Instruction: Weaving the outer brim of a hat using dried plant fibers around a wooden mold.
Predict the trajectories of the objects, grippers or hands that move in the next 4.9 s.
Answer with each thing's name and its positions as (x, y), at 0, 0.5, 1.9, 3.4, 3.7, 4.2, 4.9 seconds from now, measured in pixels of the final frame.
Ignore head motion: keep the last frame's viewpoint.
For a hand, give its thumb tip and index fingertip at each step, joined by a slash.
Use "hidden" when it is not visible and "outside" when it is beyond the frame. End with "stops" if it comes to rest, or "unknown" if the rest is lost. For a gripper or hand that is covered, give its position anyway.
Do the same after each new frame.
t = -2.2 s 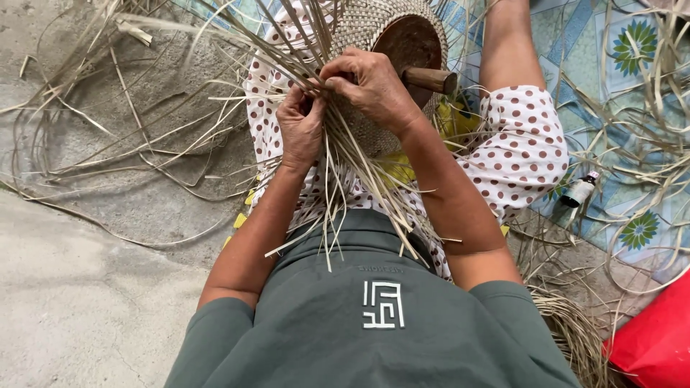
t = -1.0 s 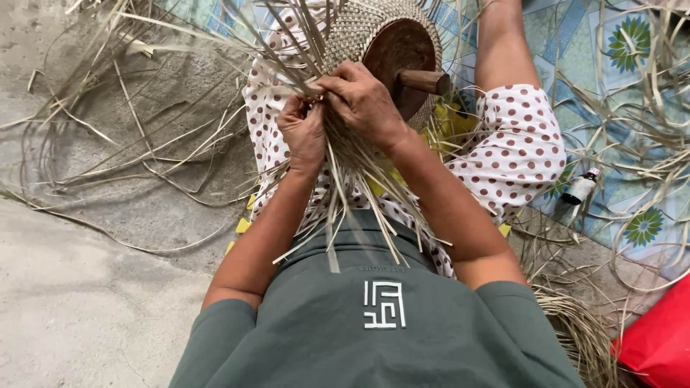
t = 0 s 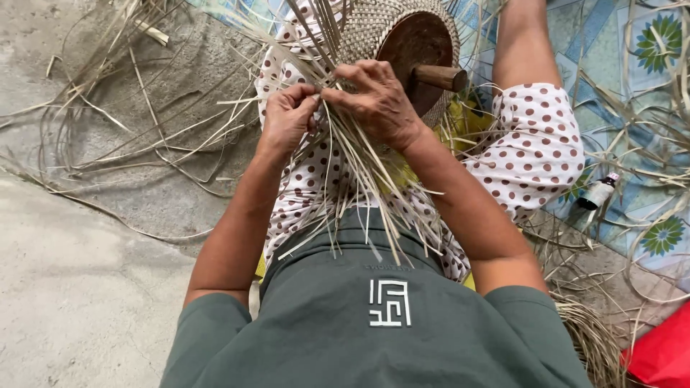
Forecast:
left hand: (317, 99)/(322, 93) (315, 102)/(325, 99) (328, 96)/(332, 91) (336, 99)/(335, 97) (322, 84)/(328, 97) (333, 84)/(332, 83) (334, 88)/(336, 92)
right hand: (332, 92)/(326, 89) (315, 84)/(320, 91) (315, 76)/(322, 81) (321, 79)/(322, 76) (339, 92)/(340, 96) (324, 59)/(325, 59) (316, 51)/(318, 50)

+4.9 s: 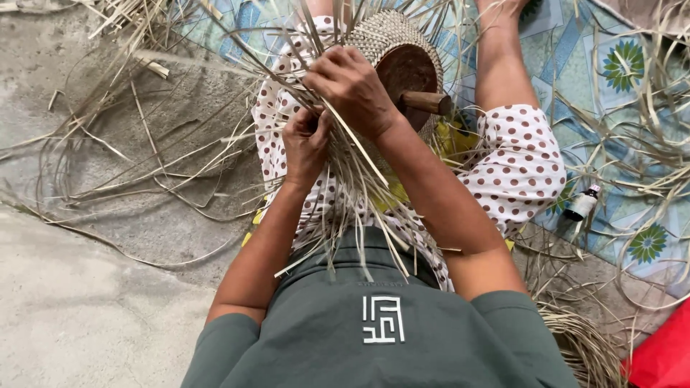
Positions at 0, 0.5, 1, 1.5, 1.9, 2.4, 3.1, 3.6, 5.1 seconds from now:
left hand: (329, 113)/(331, 117) (326, 112)/(335, 121) (335, 114)/(326, 110) (313, 96)/(312, 104) (310, 118)/(312, 122) (305, 124)/(313, 120) (314, 125)/(317, 117) (317, 120)/(317, 118) (329, 112)/(327, 123)
right hand: (312, 79)/(314, 79) (341, 137)/(335, 131) (328, 113)/(324, 104) (280, 171)/(280, 171) (348, 123)/(340, 102) (304, 107)/(312, 108) (313, 115)/(310, 115) (306, 99)/(307, 101) (309, 99)/(308, 97)

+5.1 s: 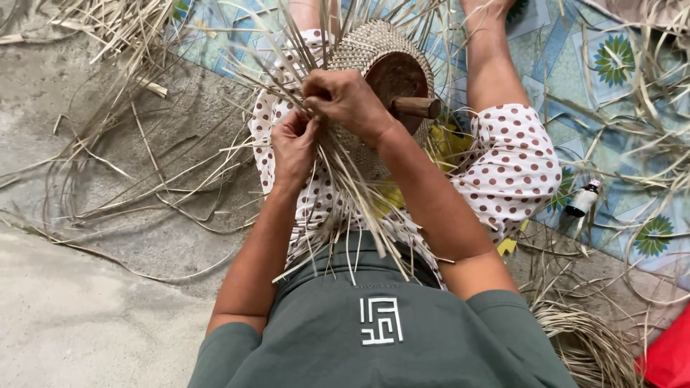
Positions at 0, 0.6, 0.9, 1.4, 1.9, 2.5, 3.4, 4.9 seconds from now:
left hand: (325, 114)/(323, 125) (326, 118)/(333, 123) (326, 115)/(326, 115) (326, 113)/(320, 111) (327, 115)/(316, 108) (324, 111)/(318, 103) (305, 124)/(306, 123) (314, 123)/(316, 121)
right hand: (305, 103)/(303, 101) (324, 103)/(318, 101) (323, 103)/(319, 98) (340, 159)/(335, 167) (336, 120)/(324, 113) (324, 110)/(323, 105) (340, 130)/(326, 109) (303, 105)/(303, 109)

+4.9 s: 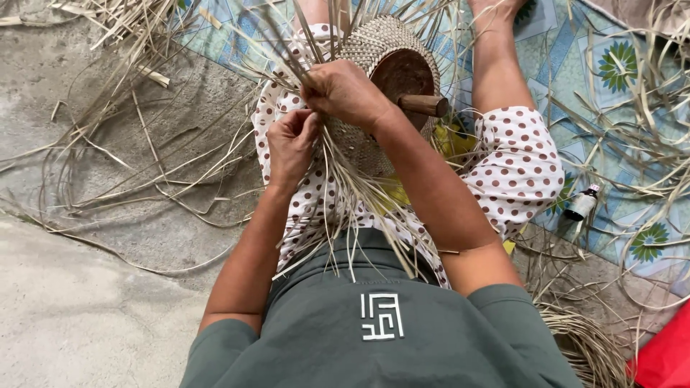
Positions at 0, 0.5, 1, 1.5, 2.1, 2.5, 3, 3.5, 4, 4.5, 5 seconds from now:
left hand: (319, 117)/(321, 115) (314, 116)/(317, 108) (320, 110)/(318, 105) (326, 111)/(327, 110) (328, 110)/(328, 112) (329, 109)/(329, 112) (330, 111)/(329, 107) (314, 104)/(321, 122) (328, 110)/(320, 105) (322, 112)/(315, 112) (310, 122)/(315, 119)
right hand: (308, 99)/(308, 103) (317, 111)/(317, 107) (312, 95)/(316, 92) (319, 90)/(325, 95) (323, 66)/(338, 87) (342, 79)/(339, 77) (315, 72)/(314, 75) (340, 161)/(338, 159) (330, 110)/(323, 100) (281, 160)/(276, 161) (328, 120)/(315, 114)

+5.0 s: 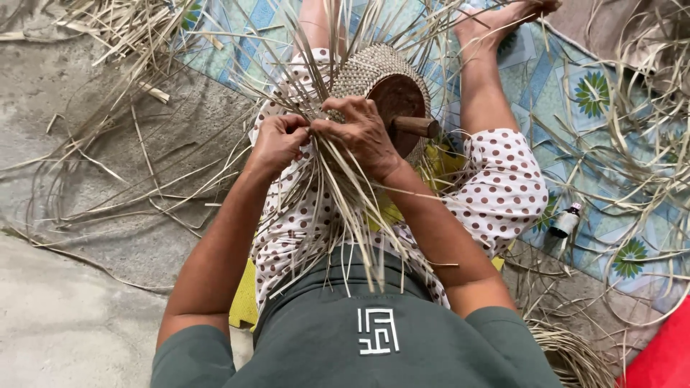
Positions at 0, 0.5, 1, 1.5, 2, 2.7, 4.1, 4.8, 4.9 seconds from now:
left hand: (308, 131)/(313, 128) (299, 130)/(314, 133) (308, 127)/(317, 126) (314, 127)/(316, 117) (321, 121)/(326, 129) (319, 117)/(320, 114) (334, 127)/(334, 127) (327, 123)/(332, 132) (319, 125)/(323, 128)
right hand: (325, 129)/(313, 122) (314, 117)/(309, 116) (319, 125)/(313, 123) (308, 111)/(312, 110) (313, 105)/(314, 104) (317, 99)/(318, 99) (316, 77)/(315, 80) (419, 258)/(399, 246) (427, 260)/(410, 246)

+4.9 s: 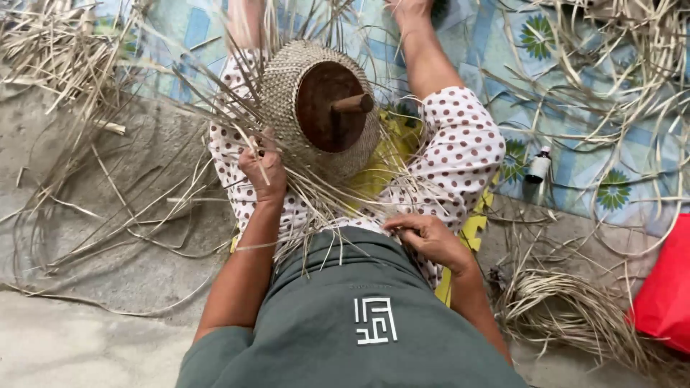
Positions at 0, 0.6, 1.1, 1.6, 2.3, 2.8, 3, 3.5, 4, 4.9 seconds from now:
woven fiber hat on a wooden mold: (319, 108) (327, 114) (328, 108) (351, 107) (351, 112) (327, 93) (324, 102) (309, 99) (311, 108) (312, 106)
left hand: (268, 132)/(274, 135) (271, 130)/(277, 140) (287, 134)/(289, 142) (311, 129)/(289, 129) (312, 139)/(289, 135) (276, 134)/(285, 142) (256, 139)/(274, 151) (262, 154)/(262, 151) (253, 181)/(254, 183) (181, 203)/(178, 179)
right hand: (405, 235)/(386, 226) (297, 168)/(290, 191) (369, 211)/(366, 214) (509, 67)/(501, 64) (511, 41)/(508, 40) (294, 123)/(297, 118) (289, 132)/(289, 131) (287, 130)/(296, 139) (287, 128)/(289, 128) (287, 122)/(289, 123)

